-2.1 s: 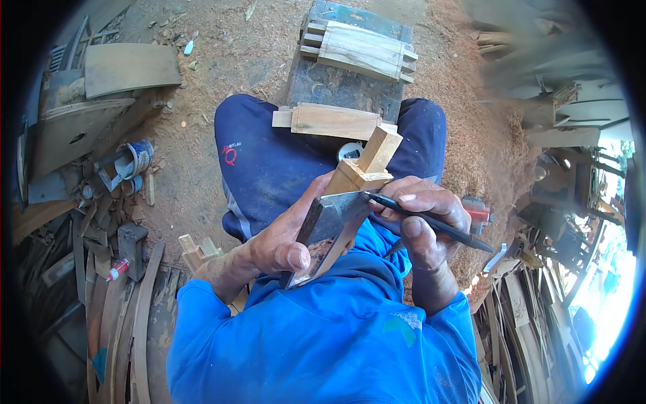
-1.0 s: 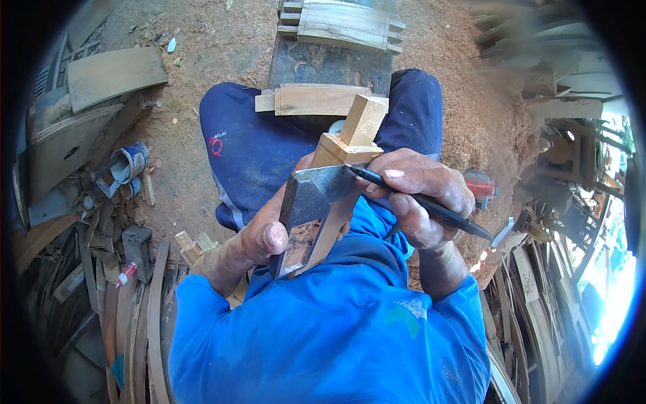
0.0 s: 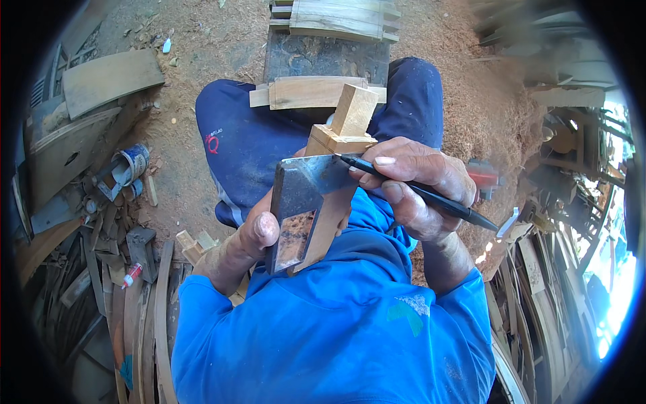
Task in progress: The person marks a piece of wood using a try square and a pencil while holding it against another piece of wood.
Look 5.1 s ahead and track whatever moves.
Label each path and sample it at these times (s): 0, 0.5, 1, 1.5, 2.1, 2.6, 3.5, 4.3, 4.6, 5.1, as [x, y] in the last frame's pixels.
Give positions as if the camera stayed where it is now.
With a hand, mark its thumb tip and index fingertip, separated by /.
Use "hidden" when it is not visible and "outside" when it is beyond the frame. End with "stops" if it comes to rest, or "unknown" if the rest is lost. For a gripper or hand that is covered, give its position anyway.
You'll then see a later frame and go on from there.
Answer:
wooden rail with tenon ends: [332, 154] [334, 155] [336, 155] [337, 158] [339, 153] [334, 149] [339, 201] [332, 195] [331, 195] [337, 165]
metal try square: [317, 181] [323, 180] [329, 178] [329, 179] [319, 180] [315, 174] [321, 177] [335, 172] [332, 170] [335, 179]
black marking pen: [418, 191] [421, 192] [408, 181] [431, 187] [421, 199] [417, 196] [435, 201] [456, 201] [429, 188] [437, 195]
right hand: [379, 185]/[379, 164] [382, 187]/[383, 167] [364, 183]/[387, 143] [397, 187]/[410, 142] [406, 199]/[378, 164] [401, 193]/[373, 158] [411, 193]/[387, 165] [430, 190]/[428, 160] [398, 178]/[406, 138] [396, 188]/[416, 163]

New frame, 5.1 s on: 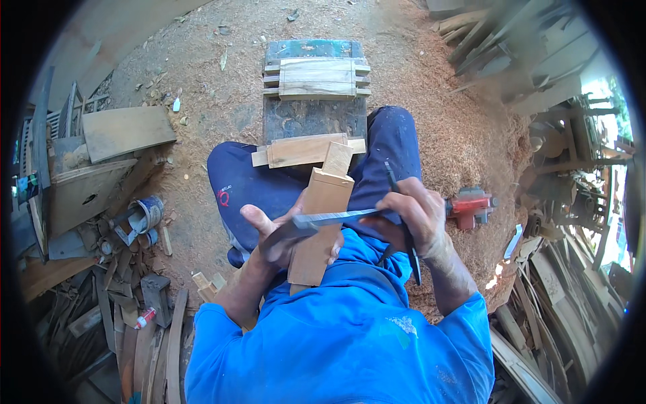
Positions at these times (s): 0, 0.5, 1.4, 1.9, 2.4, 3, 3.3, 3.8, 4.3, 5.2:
wooden rail with tenon ends: [321, 209] [323, 241] [330, 239] [328, 241] [328, 244] [329, 245] [330, 242] [326, 236] [317, 229] [292, 251]
metal try square: [318, 219] [344, 215] [349, 209] [349, 209] [341, 216] [340, 218] [339, 216] [335, 208] [340, 186] [256, 185]
black marking pen: [404, 222] [406, 208] [410, 203] [420, 213] [406, 216] [401, 214] [409, 207] [458, 222] [386, 179] [386, 209]
left hand: [228, 213]/[337, 200] [302, 230]/[343, 200] [324, 215]/[331, 179] [329, 224]/[335, 184] [324, 225]/[338, 188] [324, 227]/[334, 190] [322, 227]/[334, 191] [312, 221]/[319, 184] [295, 206]/[304, 171] [287, 208]/[278, 170]
right hand: [370, 222]/[381, 198] [387, 202]/[386, 192] [393, 195]/[391, 182] [394, 214]/[383, 181] [367, 214]/[356, 196] [363, 214]/[352, 200] [367, 210]/[358, 196] [406, 207]/[396, 182] [356, 168]/[348, 152] [281, 203]/[299, 161]

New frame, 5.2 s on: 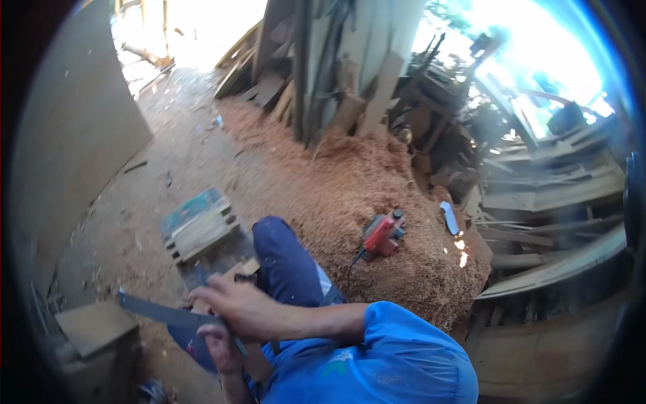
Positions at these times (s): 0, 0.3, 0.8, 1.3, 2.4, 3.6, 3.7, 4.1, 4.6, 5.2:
wooden rail with tenon ends: [252, 356] [246, 337] [232, 337] [233, 339] [233, 339] [232, 341] [232, 340] [238, 340] [241, 340] [245, 338]
metal try square: [197, 322] [215, 321] [215, 318] [213, 319] [214, 323] [214, 324] [214, 324] [216, 319] [218, 318] [223, 316]
black marking pen: [280, 293] [284, 299] [284, 305] [285, 306] [287, 307] [294, 307] [310, 306] [285, 315] [285, 310] [286, 303]
left hand: [229, 328]/[210, 307] [229, 321]/[213, 300] [240, 329]/[203, 309] [236, 328]/[214, 311] [236, 332]/[220, 317] [237, 333]/[218, 316] [238, 332]/[219, 317] [246, 332]/[221, 314] [249, 332]/[223, 313] [254, 333]/[227, 312]
right hand: [212, 325]/[206, 296] [258, 302]/[253, 291] [244, 313]/[240, 294] [245, 319]/[242, 297] [250, 322]/[243, 298] [267, 310]/[259, 294] [291, 298]/[277, 283] [262, 320]/[246, 312] stops

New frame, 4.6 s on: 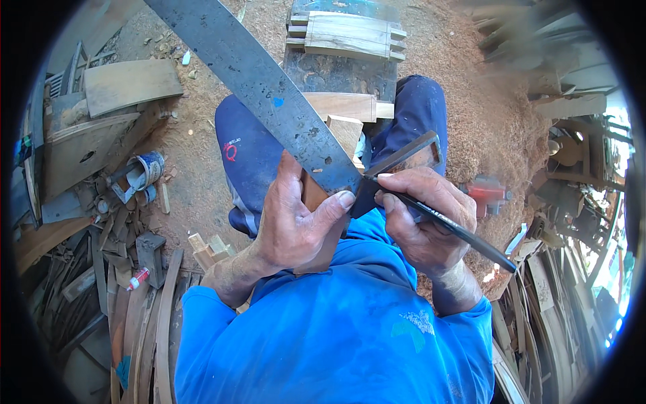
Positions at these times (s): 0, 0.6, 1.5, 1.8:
wooden rail with tenon ends: [323, 200] [329, 200] [302, 180] [273, 141]
metal try square: [314, 148] [322, 149] [376, 114] [436, 142]
black marking pen: [440, 222] [450, 216] [429, 192] [440, 203]
left hand: [345, 197]/[325, 146] [349, 202]/[332, 148] [313, 158]/[305, 124] [216, 119]/[222, 100]
right hand: [385, 198]/[385, 179] [389, 198]/[391, 181] [392, 193]/[412, 144] [386, 183]/[419, 153]

